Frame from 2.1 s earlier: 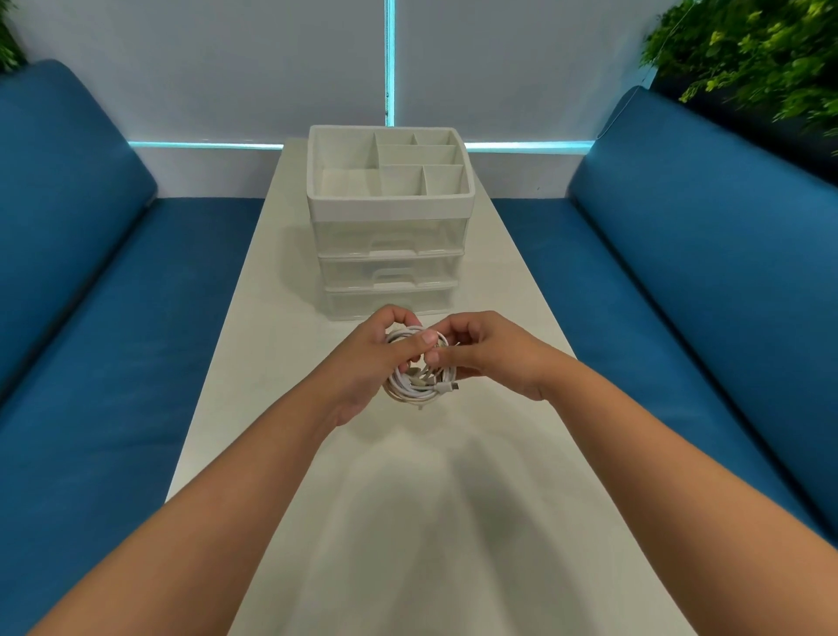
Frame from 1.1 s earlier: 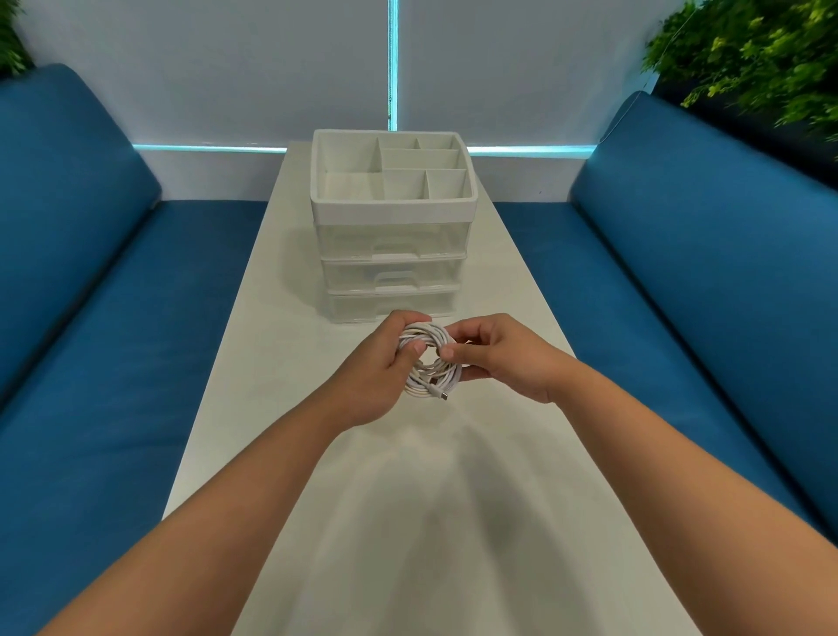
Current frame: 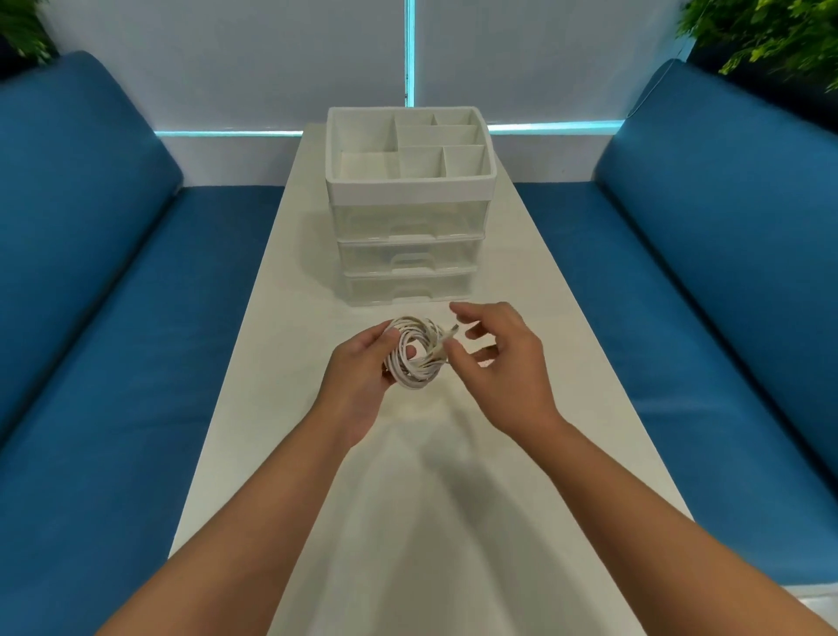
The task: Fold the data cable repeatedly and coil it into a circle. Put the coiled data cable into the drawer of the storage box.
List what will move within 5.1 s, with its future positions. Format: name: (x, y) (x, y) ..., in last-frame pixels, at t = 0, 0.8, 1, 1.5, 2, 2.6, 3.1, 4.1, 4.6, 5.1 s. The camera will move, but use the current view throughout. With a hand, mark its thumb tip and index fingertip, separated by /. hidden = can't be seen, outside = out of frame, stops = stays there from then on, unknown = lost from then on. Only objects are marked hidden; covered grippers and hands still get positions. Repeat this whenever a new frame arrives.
coiled white data cable: (416, 351) (438, 360) (442, 359) (443, 372) (456, 397) (460, 383) (459, 367) (442, 329) (434, 327) (445, 345)
left hand: (395, 333)/(406, 324) (417, 345)/(430, 332) (438, 350)/(442, 329) (449, 375)/(438, 342) (457, 406)/(429, 333) (446, 368)/(453, 336) (445, 351)/(450, 282) (433, 323)/(418, 286) (427, 281)/(433, 291) (433, 307)/(438, 318)
right hand: (446, 339)/(449, 302) (445, 356)/(439, 358) (436, 358)/(428, 350) (436, 374)/(438, 345) (448, 392)/(448, 387) (448, 380)/(447, 374) (450, 363)/(441, 365) (441, 303)/(427, 302) (428, 287)/(423, 307) (447, 280)/(452, 327)

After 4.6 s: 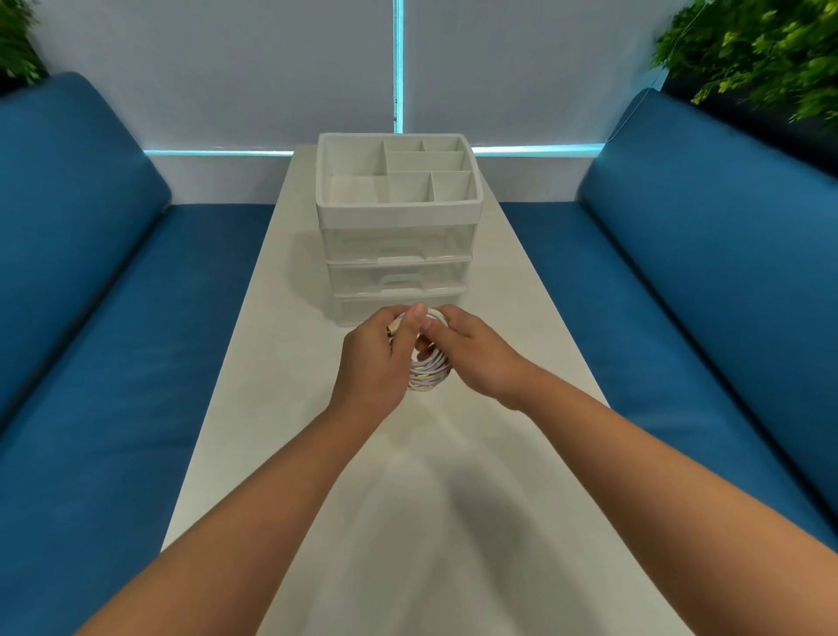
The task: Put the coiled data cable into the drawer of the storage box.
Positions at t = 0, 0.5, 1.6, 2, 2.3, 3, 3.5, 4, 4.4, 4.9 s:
coiled white data cable: (423, 350) (433, 368) (379, 350) (350, 334) (354, 331) (346, 311) (376, 267) (405, 298) stops
clear plastic drawer: (399, 278) (399, 278) (399, 278) (398, 277) (402, 281) (409, 307) (404, 310) (399, 325) stops
left hand: (415, 305)/(422, 314) (422, 331)/(427, 341) (358, 316)/(361, 340) (326, 308)/(339, 330) (329, 322)/(349, 330) (318, 306)/(336, 295) (345, 262)/(368, 254) (390, 298)/(393, 293) (380, 284)/(396, 292) (383, 282)/(377, 286)
right hand: (417, 311)/(412, 330) (436, 304)/(441, 350) (400, 294)/(392, 320) (413, 279)/(403, 281) (411, 288)/(405, 287) (421, 334)/(414, 335) (428, 325)/(421, 327) (420, 299)/(419, 295) (416, 292)/(418, 289) (419, 295)/(420, 286)

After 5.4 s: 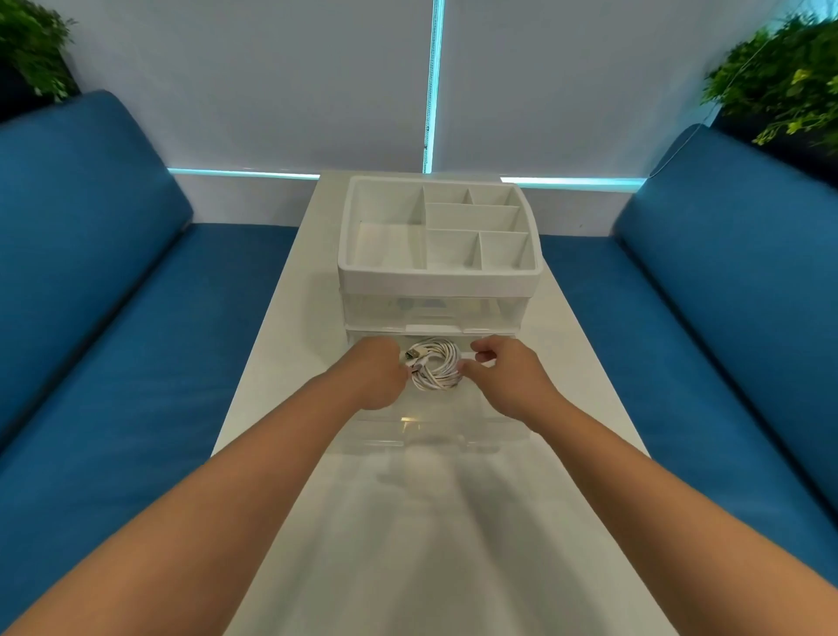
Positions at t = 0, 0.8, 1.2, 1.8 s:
clear plastic drawer: (427, 400) (432, 394) (428, 367) (431, 352)
left hand: (405, 361)/(391, 371) (414, 268)/(406, 275) (414, 270)/(410, 270) (415, 272)/(412, 270)
right hand: (459, 358)/(472, 341) (484, 427)/(532, 395) (474, 368)/(519, 347) (472, 339)/(505, 321)

